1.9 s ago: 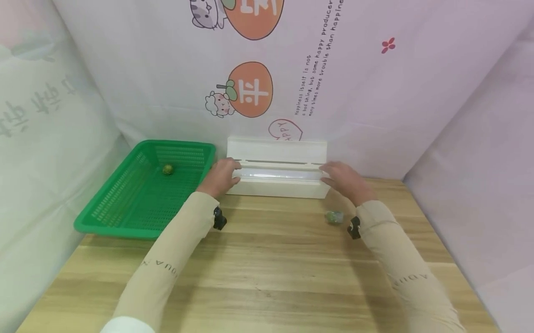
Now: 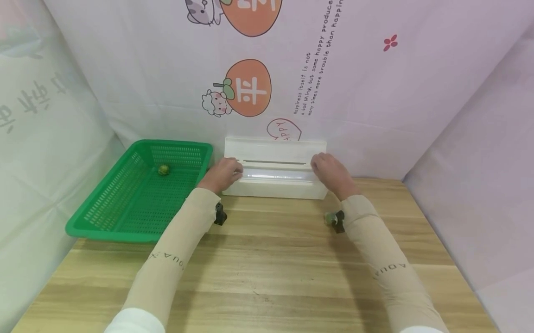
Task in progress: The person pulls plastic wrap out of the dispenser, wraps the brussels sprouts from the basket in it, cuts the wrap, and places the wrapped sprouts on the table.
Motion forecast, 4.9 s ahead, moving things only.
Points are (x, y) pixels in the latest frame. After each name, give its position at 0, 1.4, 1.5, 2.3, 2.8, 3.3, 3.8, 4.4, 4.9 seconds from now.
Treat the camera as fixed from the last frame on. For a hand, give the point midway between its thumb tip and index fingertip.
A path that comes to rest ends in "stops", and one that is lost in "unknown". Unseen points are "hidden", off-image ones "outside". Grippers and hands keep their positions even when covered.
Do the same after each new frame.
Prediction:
left hand: (247, 175) (244, 171) (244, 172) (243, 170) (241, 170) (242, 170) (238, 170) stops

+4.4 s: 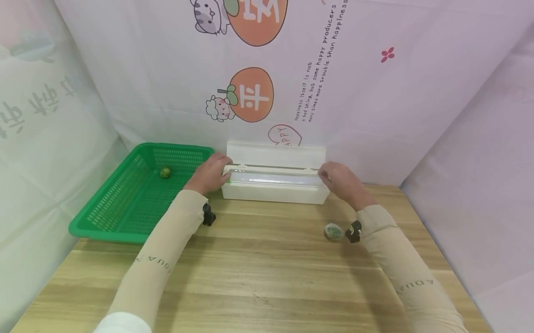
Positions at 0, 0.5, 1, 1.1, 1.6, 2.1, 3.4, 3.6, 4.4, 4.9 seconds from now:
clear plastic wrap sheet: (275, 176) (277, 176) (278, 176) (278, 176) (277, 175) (278, 175) (279, 175) (280, 175) (280, 188) (280, 204)
left hand: (237, 169) (240, 171) (242, 168) (242, 167) (241, 166) (243, 172) (238, 170) (239, 169) (238, 205) (247, 225)
right hand: (326, 175) (326, 176) (325, 176) (326, 176) (325, 177) (325, 177) (334, 170) (337, 167) (344, 180) (344, 202)

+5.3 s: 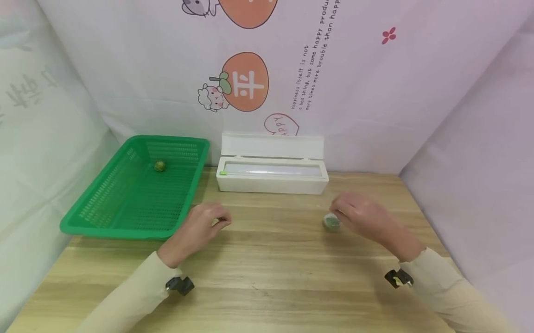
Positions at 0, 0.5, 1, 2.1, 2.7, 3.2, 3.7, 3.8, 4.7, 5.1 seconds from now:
left hand: (236, 222) (227, 228) (229, 229) (229, 225) (229, 226) (228, 220) (230, 198) (224, 192) (164, 155) (160, 160)
right hand: (338, 210) (327, 223) (324, 227) (321, 225) (325, 225) (333, 204) (332, 180) (332, 177) (327, 172) (328, 188)

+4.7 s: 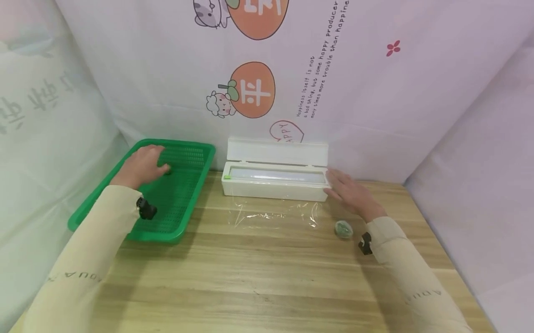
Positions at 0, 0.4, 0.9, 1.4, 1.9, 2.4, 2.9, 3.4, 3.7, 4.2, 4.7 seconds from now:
small green brussels sprout: (168, 169) (168, 169) (168, 168) (168, 167) (169, 167) (172, 166) (181, 158) (194, 158) (217, 169) (267, 192) (275, 204)
left hand: (172, 158) (168, 163) (171, 163) (169, 170) (174, 170) (177, 167) (185, 161) (198, 161) (221, 171) (271, 194) (282, 207)
right hand: (331, 180) (331, 195) (326, 225) (323, 232) stops

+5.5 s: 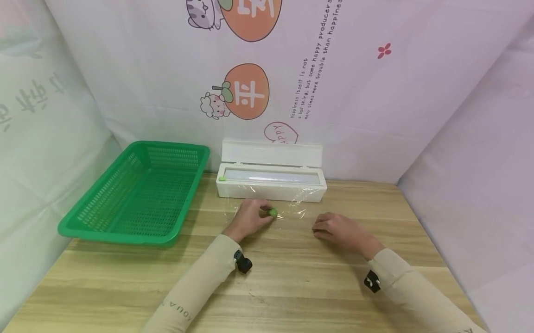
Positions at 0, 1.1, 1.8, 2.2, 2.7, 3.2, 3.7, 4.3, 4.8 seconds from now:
left hand: (278, 215) (244, 226) (240, 231) (240, 232) (239, 229) (239, 219) (245, 206) (280, 225) (280, 224)
right hand: (319, 233) (319, 233) (322, 233) (315, 233) (317, 225) (317, 220) stops

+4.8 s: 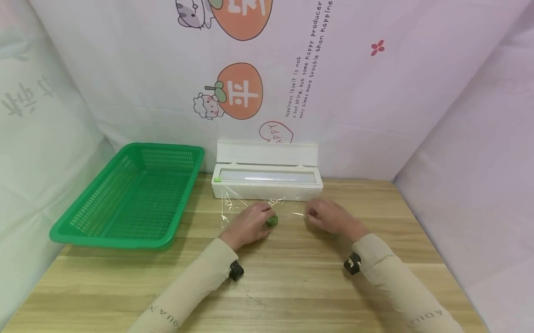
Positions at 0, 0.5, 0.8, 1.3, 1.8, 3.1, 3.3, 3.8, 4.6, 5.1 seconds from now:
clear plastic wrap sheet: (273, 205) (274, 206) (273, 206) (267, 204) (268, 204) (260, 202) (260, 201) (260, 199) (271, 200) (269, 198)
left hand: (276, 224) (276, 224) (276, 224) (268, 227) (269, 223) (274, 227) (274, 223) (275, 218) (276, 214) (273, 210)
right hand: (313, 218) (314, 220) (300, 219) (286, 227) (285, 224) (281, 217) (282, 216) (282, 217) (278, 220) (276, 215)

